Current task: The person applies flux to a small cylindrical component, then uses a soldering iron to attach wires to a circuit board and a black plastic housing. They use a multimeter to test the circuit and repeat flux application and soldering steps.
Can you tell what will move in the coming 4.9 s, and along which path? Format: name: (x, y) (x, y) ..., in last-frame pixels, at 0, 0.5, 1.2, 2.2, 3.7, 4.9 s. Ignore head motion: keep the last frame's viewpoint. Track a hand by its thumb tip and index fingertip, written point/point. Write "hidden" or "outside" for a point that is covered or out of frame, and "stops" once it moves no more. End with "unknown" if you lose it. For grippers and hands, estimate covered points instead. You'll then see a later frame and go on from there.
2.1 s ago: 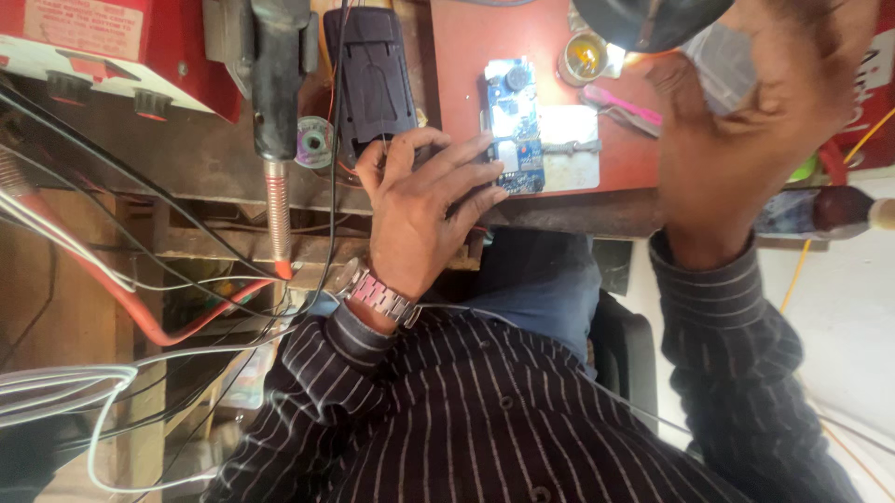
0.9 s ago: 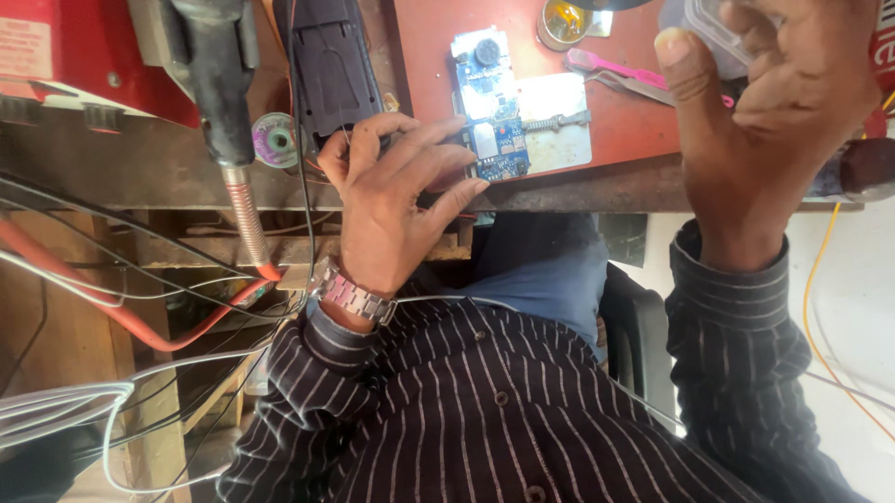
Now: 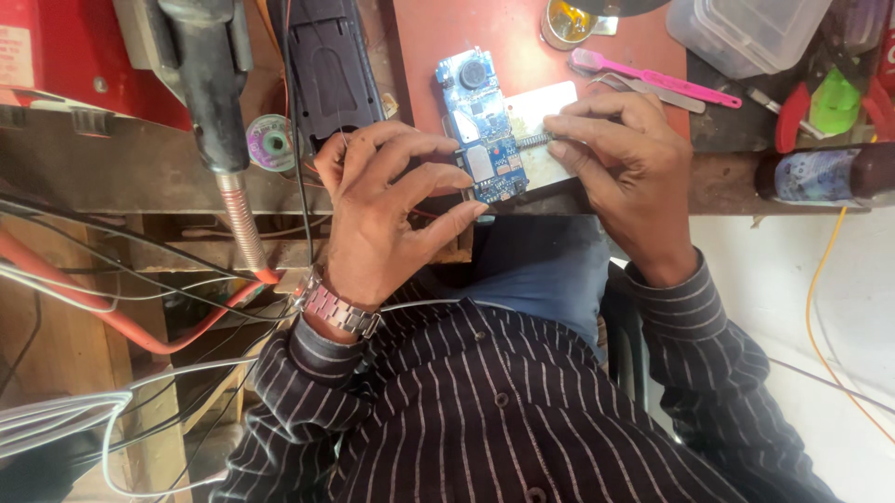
dark bottle with blue label: (831, 176) (831, 176) (843, 177) (551, 304) (630, 134) (594, 108)
tan bottle cap: hidden hidden outside (538, 330) (365, 223) (324, 230)
left hand: (476, 212)/(457, 191) (475, 212)/(459, 189) (474, 211)/(456, 193) (562, 335)/(540, 268) (439, 216)/(409, 178) (422, 223)/(395, 183)
right hand: (553, 147)/(552, 118) (701, 151)/(744, 127) (779, 175)/outside (506, 294)/(527, 247) (664, 158)/(663, 103) (647, 137)/(621, 77)

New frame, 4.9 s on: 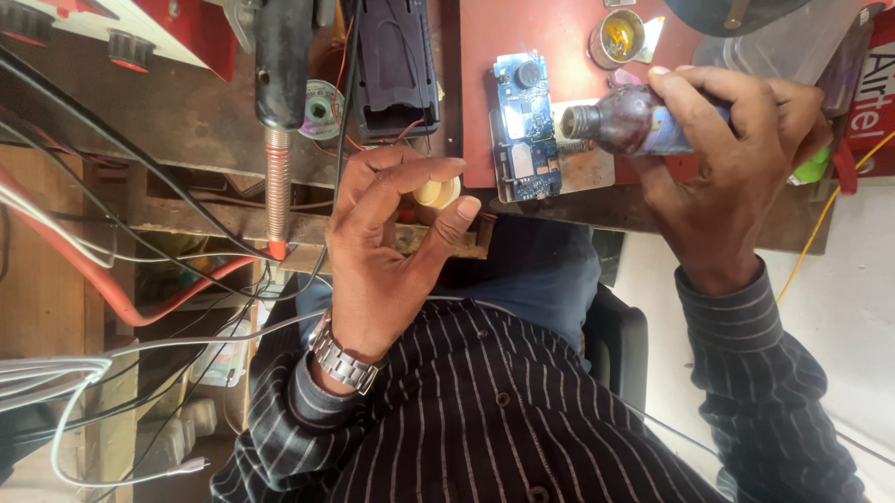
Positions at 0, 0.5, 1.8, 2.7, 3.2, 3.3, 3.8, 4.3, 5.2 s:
dark bottle with blue label: (646, 122) (620, 109) (604, 294) (594, 321) (655, 337) (654, 339) (655, 327) (657, 337) (809, 220)
tan bottle cap: (438, 189) (439, 190) (579, 291) (632, 339) (666, 347) (695, 353) (680, 338) (708, 355) hidden
left hand: (471, 209)/(454, 165) (473, 210)/(456, 166) (589, 320)/(593, 255) (668, 394)/(640, 255) (665, 394)/(711, 308) (665, 408)/(722, 296) (693, 385)/(692, 291) (697, 415)/(738, 337) (446, 114)/(428, 90)
right hand: (670, 159)/(661, 100) (646, 135)/(632, 81) (529, 297)/(565, 228) (542, 341)/(572, 266) (586, 369)/(588, 299) (578, 377)/(578, 300) (606, 355)/(619, 276) (627, 372)/(611, 310) (766, 217)/(788, 203)

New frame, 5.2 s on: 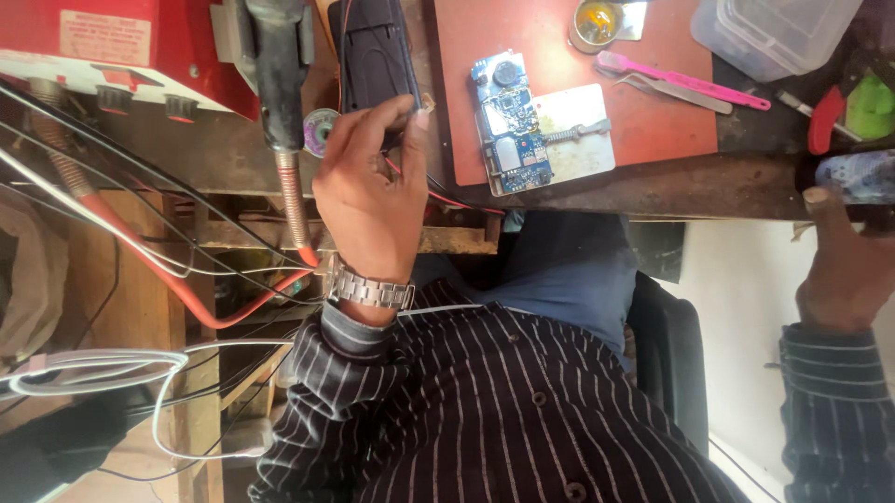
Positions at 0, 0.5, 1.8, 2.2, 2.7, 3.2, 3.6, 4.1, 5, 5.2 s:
dark bottle with blue label: (856, 179) (841, 168) stops
small cylindrical component with thin wires: hidden hidden (498, 120) (505, 111) (517, 96) (521, 84) (517, 84) (516, 88) (512, 95) (513, 80)
left hand: (423, 120)/(404, 101) (379, 150)/(426, 114) (487, 126)/(485, 105) (487, 131)/(492, 104) (498, 124)/(506, 88) (492, 121)/(511, 75) (489, 121)/(507, 75) (482, 103)/(488, 67) (491, 115)/(489, 89) (495, 99)/(490, 81)
right hand: (817, 183)/(845, 165) (768, 247)/(889, 254) (517, 125)/(520, 110) (518, 118)/(520, 101) (530, 97)/(530, 84) (531, 90)/(538, 75) (531, 83)/(542, 74) (583, 81)/(582, 52) (542, 105)/(542, 92) (539, 89)/(530, 73)

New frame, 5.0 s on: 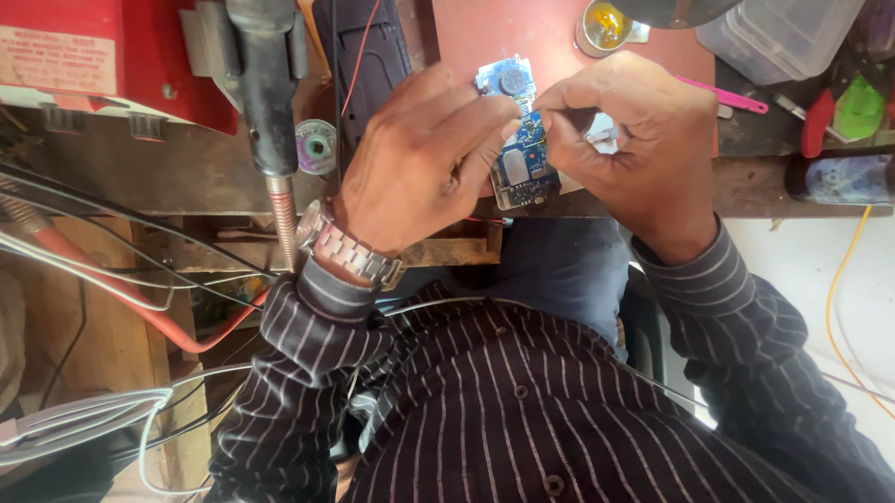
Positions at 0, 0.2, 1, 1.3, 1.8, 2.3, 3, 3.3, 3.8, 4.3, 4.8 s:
dark bottle with blue label: (845, 180) (845, 180) (845, 180) (845, 180) (845, 180) (845, 180) (845, 180) (845, 180) (845, 180) (878, 176) (894, 157)
left hand: (507, 134)/(507, 107) (511, 117)/(508, 100) (469, 106)/(473, 97) (464, 127)/(486, 108) (486, 155)/(508, 103) (474, 137)/(496, 111) (484, 142)/(499, 116) (509, 122)/(506, 106) (508, 98)/(513, 79) (513, 92)/(509, 83) (514, 91)/(508, 77)
right hand: (557, 120)/(559, 108) (557, 105)/(550, 90) (604, 89)/(590, 67) (602, 101)/(610, 103) (544, 142)/(553, 110) (542, 128)/(554, 125) (533, 136)/(540, 128) (584, 115)/(588, 113) (611, 76)/(680, 22) (826, 174)/outside (799, 154)/outside

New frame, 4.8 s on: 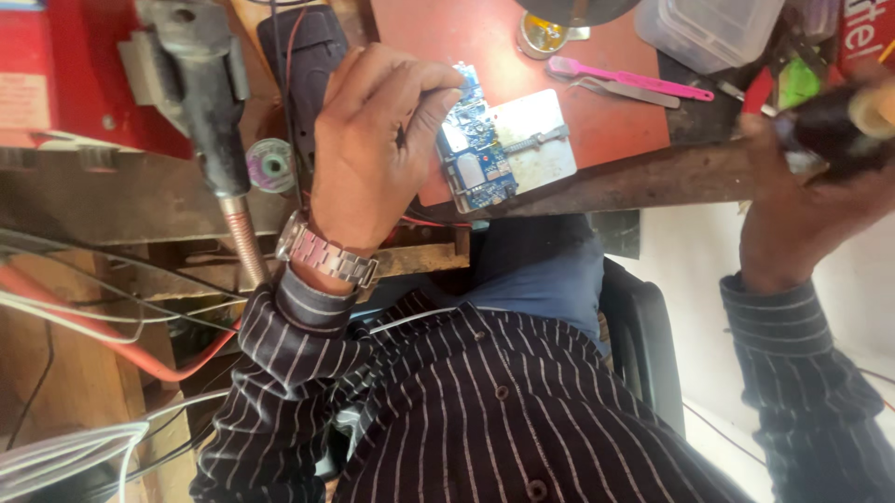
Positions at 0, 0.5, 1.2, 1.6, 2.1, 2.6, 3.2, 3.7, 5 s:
dark bottle with blue label: (828, 134) (650, 64) (453, 222) (446, 218) (463, 203) (522, 163) (632, 77) (625, 42) (673, 31)
tan bottle cap: (877, 109) (631, 24) (445, 172) (435, 167) (431, 148) (476, 125) (470, 66) (475, 75) (475, 72)
left hand: (456, 97)/(447, 85) (461, 82)/(456, 62) (449, 206)/(458, 161) (443, 189)/(450, 146) (489, 161)/(415, 91) (510, 150)/(466, 93) (511, 94)/(467, 46) (517, 110)/(466, 67) (519, 108)/(467, 56)
right hand: (744, 138)/(852, 78) (611, 103)/(663, 17) (419, 278)/(435, 168) (406, 254)/(438, 152) (420, 235)/(460, 142) (477, 186)/(531, 109) (588, 109)/(648, 32) (671, 76)/(660, 65) (662, 68)/(688, 34)

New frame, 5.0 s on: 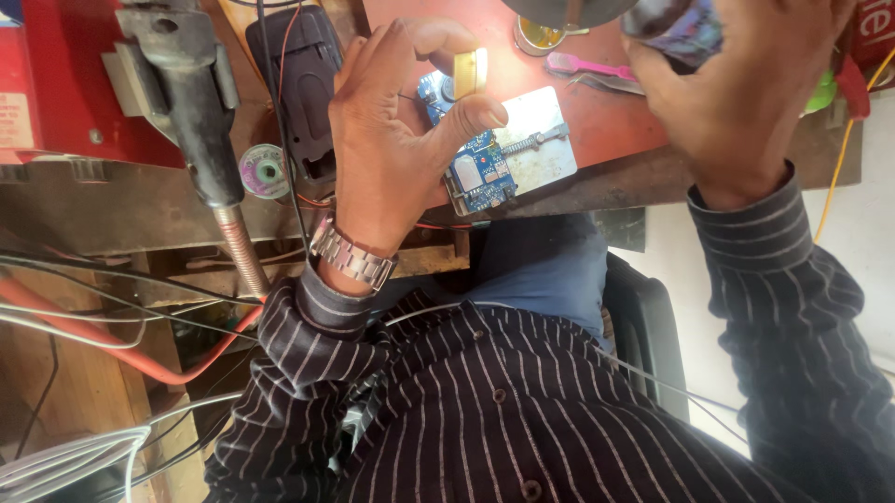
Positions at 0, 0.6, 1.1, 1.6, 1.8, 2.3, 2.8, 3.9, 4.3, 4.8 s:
dark bottle with blue label: (674, 28) (575, 159) (538, 165) (538, 176) (539, 177) (529, 192) (500, 229) outside (893, 150) (894, 149)
tan bottle cap: (468, 74) (490, 105) (516, 128) (516, 143) (520, 133) (506, 143) (487, 178) hidden hidden hidden
left hand: (514, 111)/(459, 58) (515, 147)/(482, 86) (497, 177)/(504, 78) (537, 193)/outside (506, 168)/(472, 13) (534, 182)/(497, 87) (518, 215)/(515, 176) (367, 96)/(385, 86) (384, 95)/(381, 83) (390, 108)/(413, 69)
right hand: (665, 62)/(692, 27) (529, 202)/(577, 106) (495, 203)/(537, 104) (493, 213)/(532, 106) (493, 215)/(536, 106) (490, 233)/(524, 120) (491, 295)/(468, 212) (834, 138)/outside (821, 132)/(873, 79) (834, 121)/(883, 83)

